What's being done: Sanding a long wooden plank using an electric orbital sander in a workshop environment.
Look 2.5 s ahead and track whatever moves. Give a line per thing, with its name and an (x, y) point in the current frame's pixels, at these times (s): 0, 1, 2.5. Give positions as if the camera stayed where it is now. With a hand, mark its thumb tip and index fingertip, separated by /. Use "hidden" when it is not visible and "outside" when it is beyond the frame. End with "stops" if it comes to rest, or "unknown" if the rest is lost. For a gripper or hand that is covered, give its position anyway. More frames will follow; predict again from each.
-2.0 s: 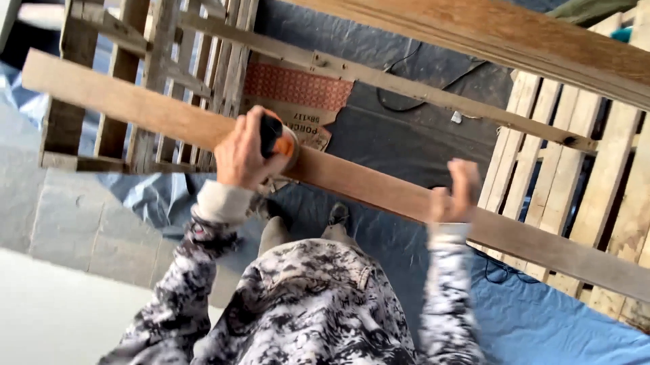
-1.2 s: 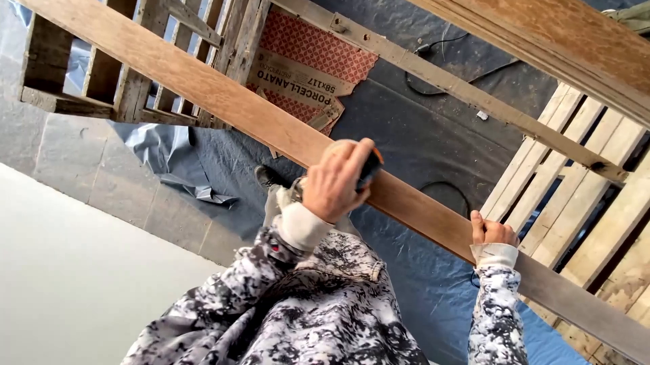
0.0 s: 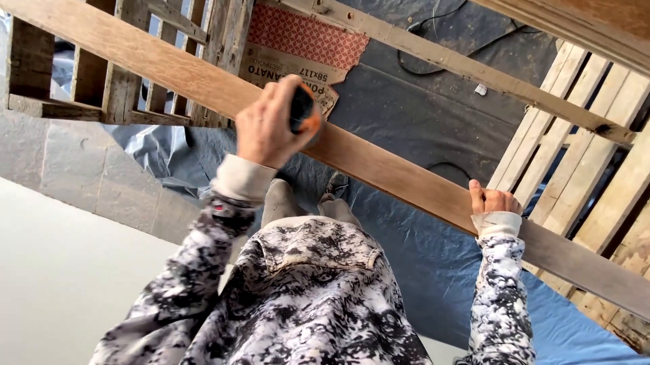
orange and black orbital sander: (302, 114) (268, 121) (92, 93)
long reddish wooden plank: (361, 162) (340, 155) (284, 153)
left hand: (310, 129)/(300, 82) (281, 145)/(265, 97) (85, 83)/(46, 65)
right hand: (472, 185)/(477, 207) (377, 147)/(382, 155) (297, 141)/(318, 157)

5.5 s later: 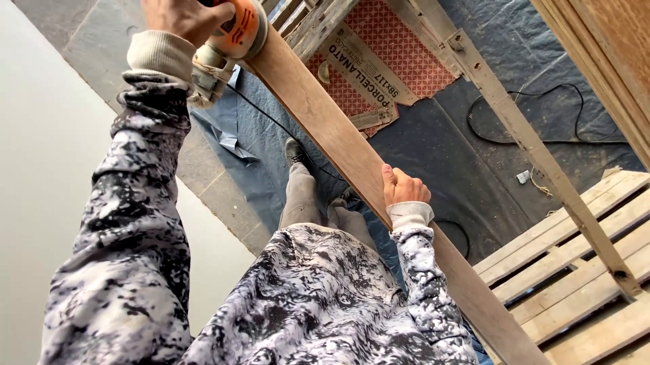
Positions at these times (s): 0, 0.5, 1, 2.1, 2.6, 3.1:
orange and black orbital sander: hidden hidden hidden (355, 140) (289, 59) (231, 19)
long reddish wooden plank: (361, 164) (366, 175) (367, 180) (373, 187) stops

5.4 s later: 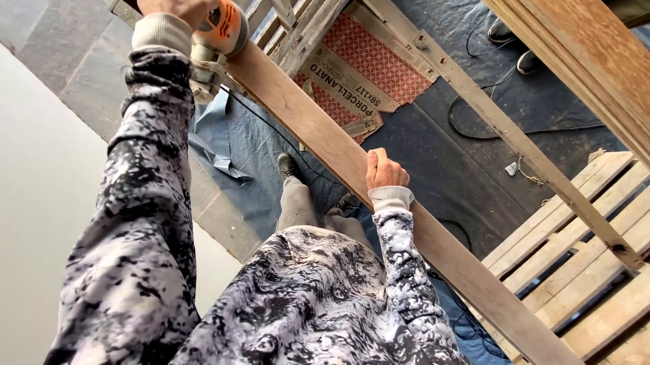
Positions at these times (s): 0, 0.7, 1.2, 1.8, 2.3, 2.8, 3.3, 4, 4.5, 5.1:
orange and black orbital sander: (218, 25) (272, 85) (360, 140) (405, 197) (366, 173) (308, 137) (285, 78) (214, 11) (185, 1) outside
long reddish wooden plank: (355, 170) (368, 166) (368, 166) (368, 166) (368, 166) (368, 166) (368, 166) (250, 64) (201, 34) (214, 47)
left hand: (220, 6)/outside (271, 81)/(257, 52) (365, 163)/(359, 114) (425, 223)/(424, 165) (329, 187)/(346, 174) (165, 85)/(175, 78) outside outside outside outside
right hand: (373, 153)/(375, 162) (393, 153)/(387, 141) (422, 164)/(405, 136) (428, 225)/(448, 184) (363, 169)/(404, 143) (307, 132)/(338, 103) (281, 72)/(314, 42) (209, 8)/outside outside outside

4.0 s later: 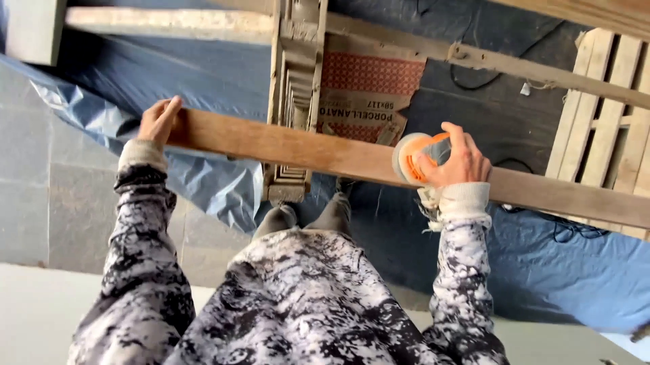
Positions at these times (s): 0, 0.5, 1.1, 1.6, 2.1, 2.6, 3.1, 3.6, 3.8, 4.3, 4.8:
orange and black orbital sander: (424, 158) (402, 166) (362, 169) (340, 165) (312, 162) (286, 154) (255, 146) (239, 145) (267, 149) (358, 171) (442, 189)
long reddish wooden plank: (381, 163) (392, 176) (442, 184) (424, 181) (410, 180) (402, 179) (397, 177) (436, 182) (470, 190) (499, 196) (499, 197)
left hand: (183, 100)/(180, 101) (224, 129)/(232, 133) (225, 129)/(232, 133) (224, 129)/(231, 132) (225, 130)/(232, 133) (224, 130)/(231, 134) (223, 128)/(231, 133) (224, 127)/(231, 129) (221, 130)/(229, 135) (223, 134)/(227, 134) (218, 130)/(225, 132)
right hand: (420, 158)/(441, 128) (399, 165)/(422, 138) (360, 172)/(382, 143) (336, 168)/(357, 138) (309, 164)/(326, 133) (282, 161)/(295, 128) (251, 154)/(258, 120) (234, 150)/(242, 121) (258, 156)/(271, 126) (350, 171)/(369, 151) (437, 192)/(462, 169)

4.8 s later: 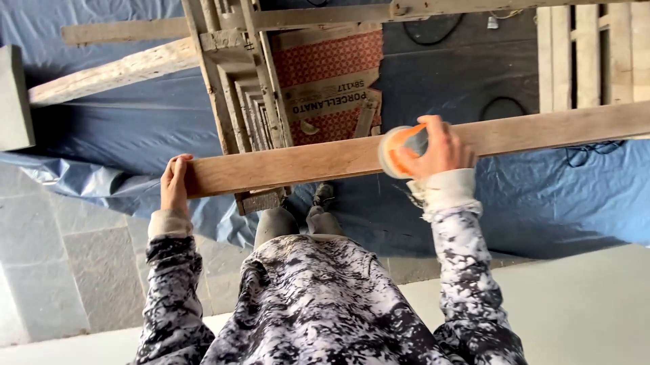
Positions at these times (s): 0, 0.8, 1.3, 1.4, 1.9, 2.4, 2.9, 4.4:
orange and black orbital sander: (406, 150) (302, 162) (221, 167) (208, 166) (271, 159) (363, 155) (286, 155) (400, 140)
long reddish wooden plank: (477, 140) (392, 149) (355, 151) (362, 151) (383, 147) (437, 140) (373, 146) (468, 133)
left hand: (179, 156)/(189, 156) (181, 158)/(190, 159) (177, 158)/(187, 158) (178, 158)/(186, 158) (179, 158)/(188, 159) (181, 156)/(190, 157) (178, 155)/(188, 157) (173, 159)/(177, 150)
right hand: (402, 154)/(420, 123) (299, 163)/(314, 134) (217, 173)/(224, 142) (205, 174)/(211, 143) (267, 161)/(282, 132) (366, 147)/(389, 130) (284, 153)/(300, 127) (405, 123)/(424, 113)

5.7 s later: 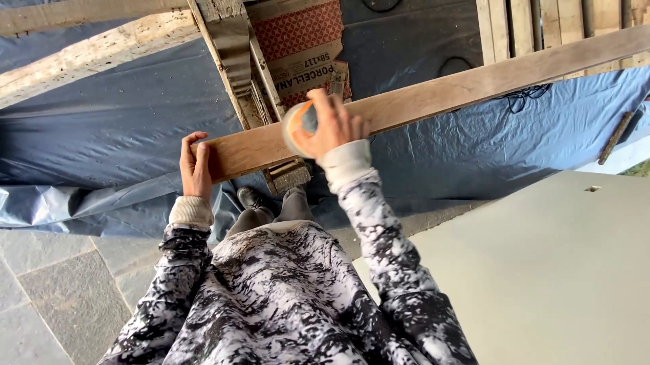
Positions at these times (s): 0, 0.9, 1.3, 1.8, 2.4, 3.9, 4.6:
orange and black orbital sander: (305, 127) (378, 115) (371, 115) (355, 113) (333, 125) (314, 126) (218, 155)
long reddish wooden plank: (432, 97) (449, 94) (445, 96) (437, 99) (429, 102) (395, 111) (373, 119)
right hand: (302, 131)/(311, 98) (381, 107)/(396, 89) (373, 107)/(387, 88) (355, 110)/(371, 84) (333, 122)/(347, 93) (312, 122)/(323, 91) (217, 159)/(209, 124)

